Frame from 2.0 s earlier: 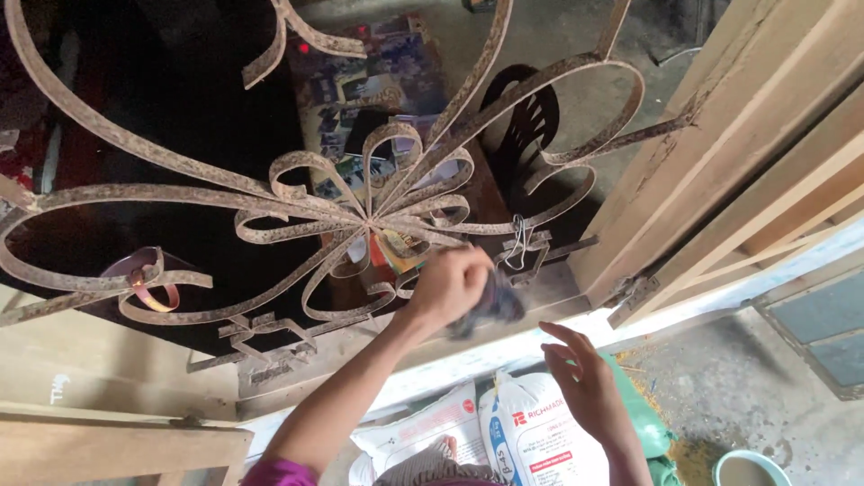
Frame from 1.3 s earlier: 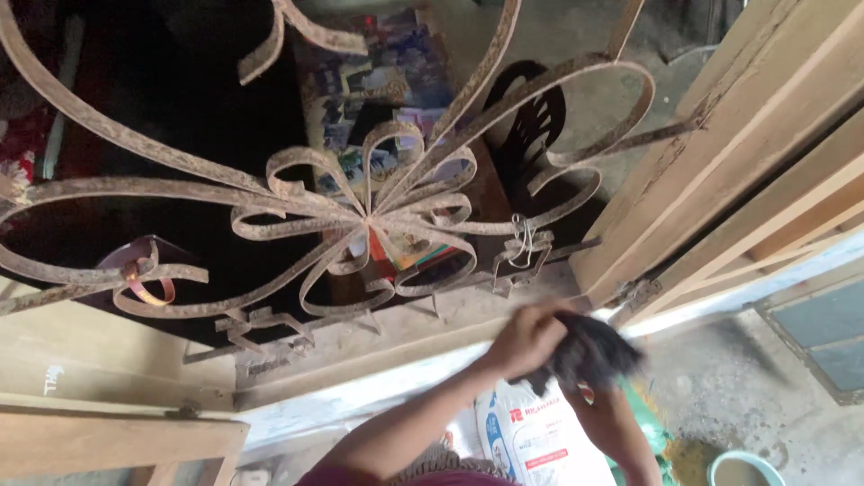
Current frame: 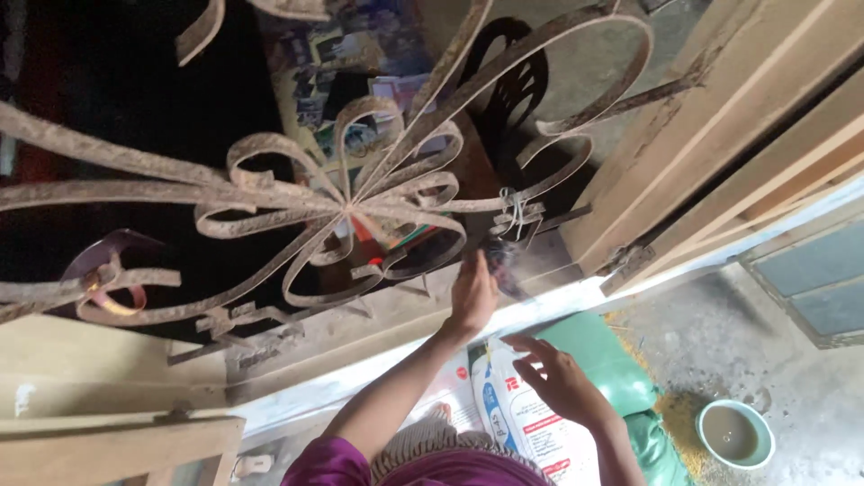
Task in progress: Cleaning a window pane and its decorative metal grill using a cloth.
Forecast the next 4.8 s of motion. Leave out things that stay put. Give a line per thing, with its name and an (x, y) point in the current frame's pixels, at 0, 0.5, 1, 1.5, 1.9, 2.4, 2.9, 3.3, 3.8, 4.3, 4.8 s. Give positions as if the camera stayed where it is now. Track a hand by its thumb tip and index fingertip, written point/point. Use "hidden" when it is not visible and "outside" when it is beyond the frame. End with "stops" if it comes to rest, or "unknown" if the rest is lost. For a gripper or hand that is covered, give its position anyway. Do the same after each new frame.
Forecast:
dark cleaning cloth: (501, 265) (512, 263) (500, 268) (460, 270) (442, 289) (447, 282) (434, 297) (411, 274) (412, 276) (430, 314) (359, 296)
left hand: (492, 277)/(480, 248) (494, 276)/(495, 240) (476, 274)/(478, 245) (451, 291)/(436, 266) (432, 316)/(433, 301) (435, 303)/(438, 283) (412, 316)/(387, 285) (384, 283)/(379, 278) (383, 282)/(384, 272) (389, 303)/(380, 298) (375, 302)/(348, 282)
right hand: (517, 363)/(508, 339) (531, 319)/(526, 299) (525, 339)/(517, 323) (504, 346)/(498, 329) (504, 362)/(496, 343) (498, 357)/(488, 341) (457, 276)/(437, 272) (429, 257)/(422, 256) (405, 291)/(392, 268) (428, 332)/(420, 316) (446, 339)/(437, 316)

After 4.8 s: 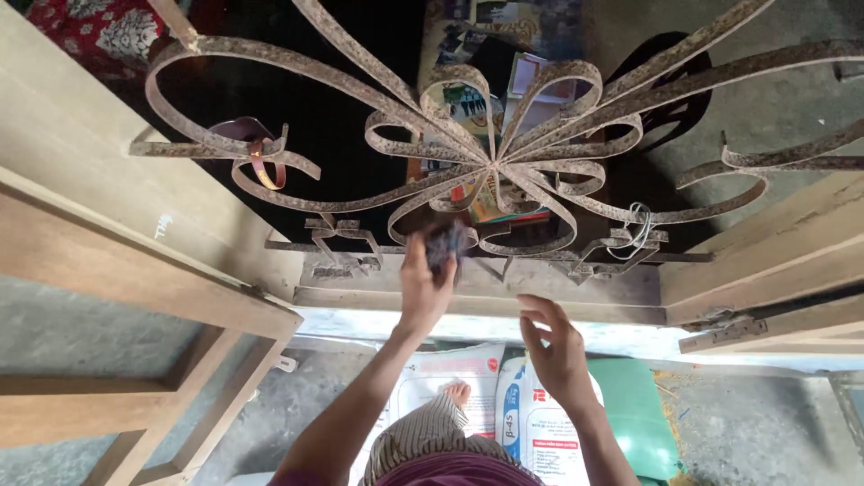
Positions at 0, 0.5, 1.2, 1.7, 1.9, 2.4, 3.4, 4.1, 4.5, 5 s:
dark cleaning cloth: (444, 246) (467, 257) (457, 262) (479, 284) (468, 288) (467, 270) (480, 313) (421, 256) (464, 252) (450, 220)
left hand: (456, 258)/(440, 228) (462, 290)/(461, 244) (455, 260)/(451, 251) (468, 269)/(475, 265) (450, 279)/(458, 269) (454, 254)/(464, 248) (469, 297)/(485, 299) (453, 263)/(450, 250) (459, 265)/(455, 249) (470, 238)/(457, 211)
right hand: (521, 320)/(520, 295) (500, 344)/(496, 328) (516, 350)/(511, 334) (493, 313)/(488, 301) (504, 321)/(499, 311) (505, 310)/(501, 301) (533, 340)/(525, 331) (501, 347)/(496, 337) (510, 330)/(502, 319) (512, 338)/(504, 326)

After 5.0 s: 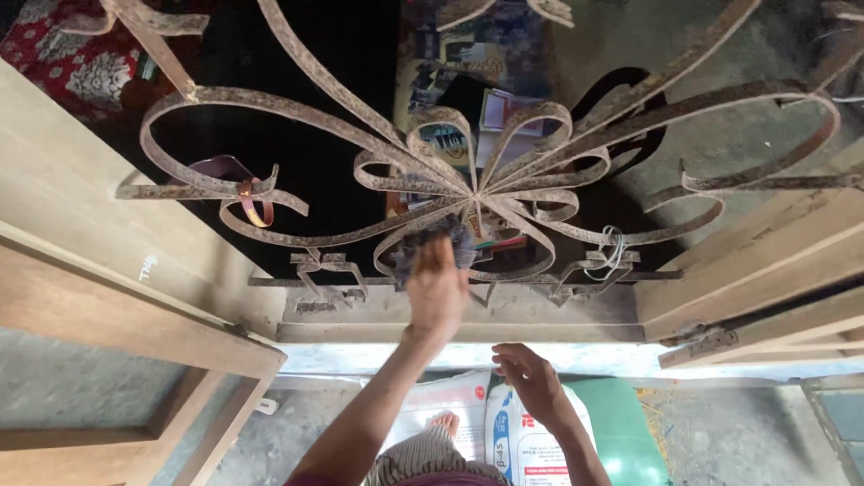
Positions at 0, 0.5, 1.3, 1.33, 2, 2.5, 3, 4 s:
dark cleaning cloth: (435, 248) (500, 309) (483, 270) (480, 301) (518, 243) (544, 279) (548, 211) (543, 208)
left hand: (456, 265)/(441, 239) (493, 297)/(478, 282) (442, 215)/(430, 189) (443, 215)/(431, 189) (452, 222)/(437, 185) (446, 221)/(433, 184) (443, 222)/(430, 184) (450, 224)/(437, 189)
right hand: (504, 362)/(496, 350) (521, 308)/(519, 292) (490, 296)/(499, 275) (490, 313)/(496, 292) (523, 268)/(536, 226) (595, 260)/(598, 250) (518, 239)/(525, 225) (545, 220)/(556, 202)

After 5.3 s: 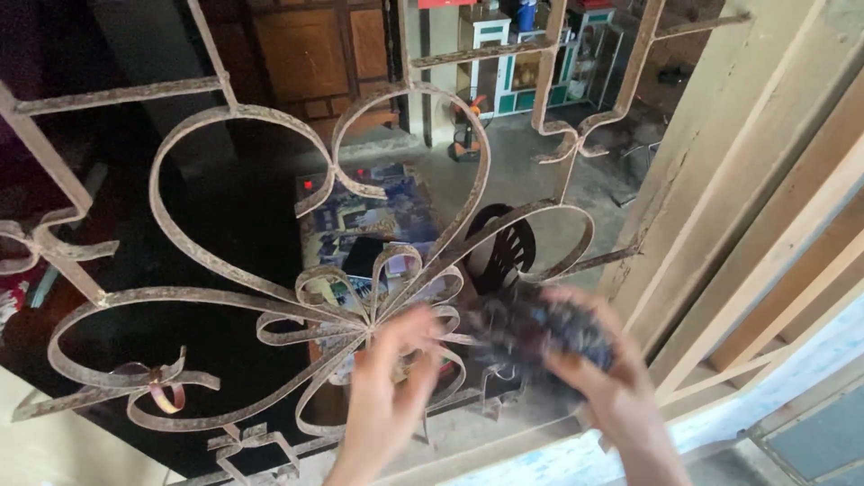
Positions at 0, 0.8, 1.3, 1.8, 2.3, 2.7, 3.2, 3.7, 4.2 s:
dark cleaning cloth: (543, 337) (520, 231) (467, 296) (530, 477) outside outside outside outside outside
left hand: (444, 358)/(434, 316) (428, 267)/(406, 233) (456, 326)/(426, 279) unknown
right hand: (546, 350)/(547, 296) (533, 248)/(539, 193) (473, 351)/(468, 303) outside/(578, 481) outside outside outside outside outside

